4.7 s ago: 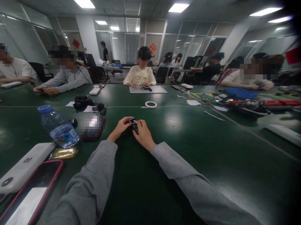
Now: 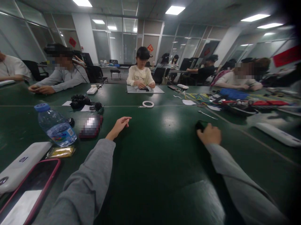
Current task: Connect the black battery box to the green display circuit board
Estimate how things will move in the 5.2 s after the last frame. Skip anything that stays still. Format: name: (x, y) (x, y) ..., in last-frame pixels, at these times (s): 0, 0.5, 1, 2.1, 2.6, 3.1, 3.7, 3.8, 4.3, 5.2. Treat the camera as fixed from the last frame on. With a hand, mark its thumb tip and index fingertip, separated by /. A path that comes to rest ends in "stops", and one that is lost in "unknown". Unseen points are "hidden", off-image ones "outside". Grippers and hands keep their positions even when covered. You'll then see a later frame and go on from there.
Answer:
black battery box: (200, 127) (140, 125) (141, 125) (140, 123) stops
left hand: (129, 120)/(131, 118) (132, 121)/(131, 117) (133, 121)/(133, 117) stops
right hand: (191, 127)/(198, 123) (142, 129)/(144, 118) (142, 129)/(144, 120) (144, 125)/(144, 119) (146, 124)/(145, 121) (146, 123)/(146, 120) (146, 123)/(146, 120) (146, 123)/(146, 120) (146, 123)/(146, 120) (146, 127)/(146, 119)

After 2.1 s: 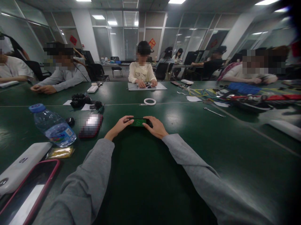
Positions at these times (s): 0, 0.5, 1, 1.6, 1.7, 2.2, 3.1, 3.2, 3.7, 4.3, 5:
black battery box: (140, 122) (140, 121) (140, 120) (141, 120) (141, 120) (140, 120) (140, 121) (139, 122) (138, 123) (139, 114) (146, 118)
left hand: (133, 121)/(134, 117) (133, 121)/(134, 117) (133, 122)/(133, 117) (134, 124)/(133, 117) (134, 124)/(133, 117) (133, 123)/(132, 116) (133, 122)/(132, 115) (132, 121)/(132, 115) (134, 127)/(133, 115) (128, 126)/(130, 113) (130, 123)/(131, 115)
right hand: (144, 125)/(144, 118) (146, 123)/(145, 119) (147, 122)/(146, 119) (147, 122)/(147, 119) (147, 122)/(147, 119) (146, 122)/(147, 119) (146, 126)/(146, 118) (146, 127)/(145, 119) (142, 130)/(143, 121) (143, 125)/(145, 113) (150, 122)/(150, 114)

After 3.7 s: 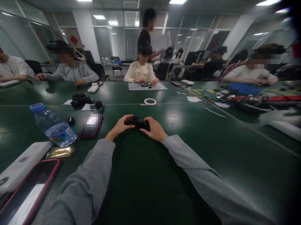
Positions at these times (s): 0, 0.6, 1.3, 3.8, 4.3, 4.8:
black battery box: (138, 122) (139, 114) (147, 118) stops
left hand: (134, 127)/(133, 115) (129, 126)/(130, 113) (130, 123)/(131, 115) (130, 120)/(131, 116) stops
right hand: (142, 130)/(144, 121) (144, 125)/(145, 113) (150, 122)/(150, 114) (105, 173)/(91, 163) (125, 128)/(119, 125) (140, 122)/(142, 127)

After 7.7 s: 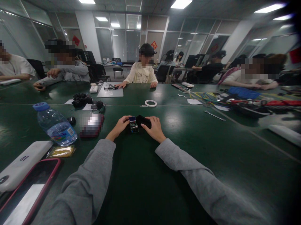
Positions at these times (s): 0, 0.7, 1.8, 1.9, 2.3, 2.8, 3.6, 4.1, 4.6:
black battery box: (143, 122) (142, 122) (142, 122) (142, 122) (142, 122) (142, 122) (146, 122) (205, 143) outside
right hand: (143, 125)/(145, 118) (143, 128)/(143, 119) (145, 125)/(144, 118) (145, 125)/(144, 118) (145, 125)/(144, 118) (145, 126)/(144, 119) (149, 126)/(150, 118) unknown

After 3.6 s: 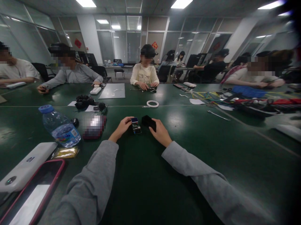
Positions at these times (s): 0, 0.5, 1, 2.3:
black battery box: (149, 123) (212, 145) outside hidden

